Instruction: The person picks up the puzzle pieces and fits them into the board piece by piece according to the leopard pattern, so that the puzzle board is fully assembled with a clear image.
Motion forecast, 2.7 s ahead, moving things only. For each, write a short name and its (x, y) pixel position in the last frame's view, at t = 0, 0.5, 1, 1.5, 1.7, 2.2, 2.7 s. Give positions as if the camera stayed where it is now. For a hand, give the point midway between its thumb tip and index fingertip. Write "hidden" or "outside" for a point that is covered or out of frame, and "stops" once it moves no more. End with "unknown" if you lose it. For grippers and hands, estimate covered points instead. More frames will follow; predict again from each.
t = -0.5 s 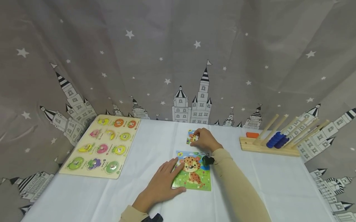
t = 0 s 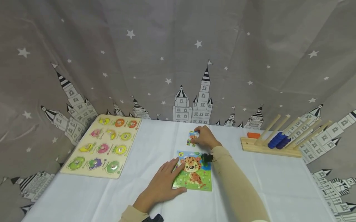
blue sky puzzle piece with yellow spot: (194, 134) (193, 132) (183, 154) stops
right hand: (186, 135) (185, 131) (179, 151) (177, 156) (177, 156) (185, 142) (188, 145)

